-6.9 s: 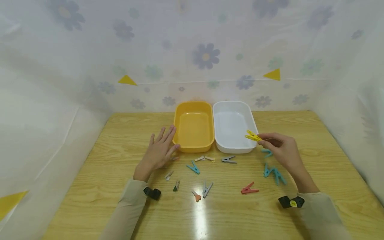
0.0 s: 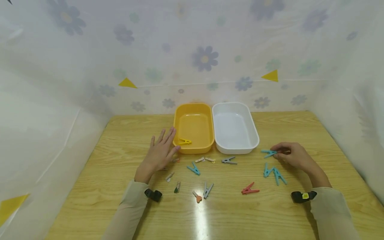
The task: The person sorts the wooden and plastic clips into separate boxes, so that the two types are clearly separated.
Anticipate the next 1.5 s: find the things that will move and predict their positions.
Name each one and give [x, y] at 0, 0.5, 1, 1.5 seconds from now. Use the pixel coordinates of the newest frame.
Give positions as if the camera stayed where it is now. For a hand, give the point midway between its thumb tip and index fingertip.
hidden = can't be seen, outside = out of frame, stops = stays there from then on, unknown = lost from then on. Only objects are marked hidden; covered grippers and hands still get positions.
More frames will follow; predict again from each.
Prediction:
turquoise plastic clothespin: [269, 153] [271, 148] [271, 145] [266, 141]
right hand: [274, 153] [276, 148] [277, 144] [270, 141]

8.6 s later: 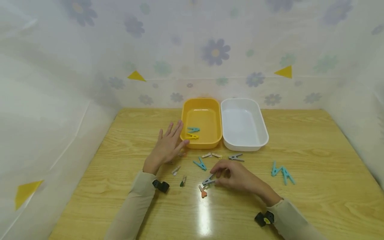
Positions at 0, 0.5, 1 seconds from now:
gray-blue plastic clothespin: [209, 180] [209, 164] [207, 144]
right hand: [214, 178] [215, 166] [212, 144]

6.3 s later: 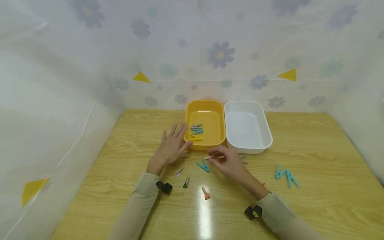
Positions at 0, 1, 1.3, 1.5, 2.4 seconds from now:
right hand: [210, 158] [209, 168] stops

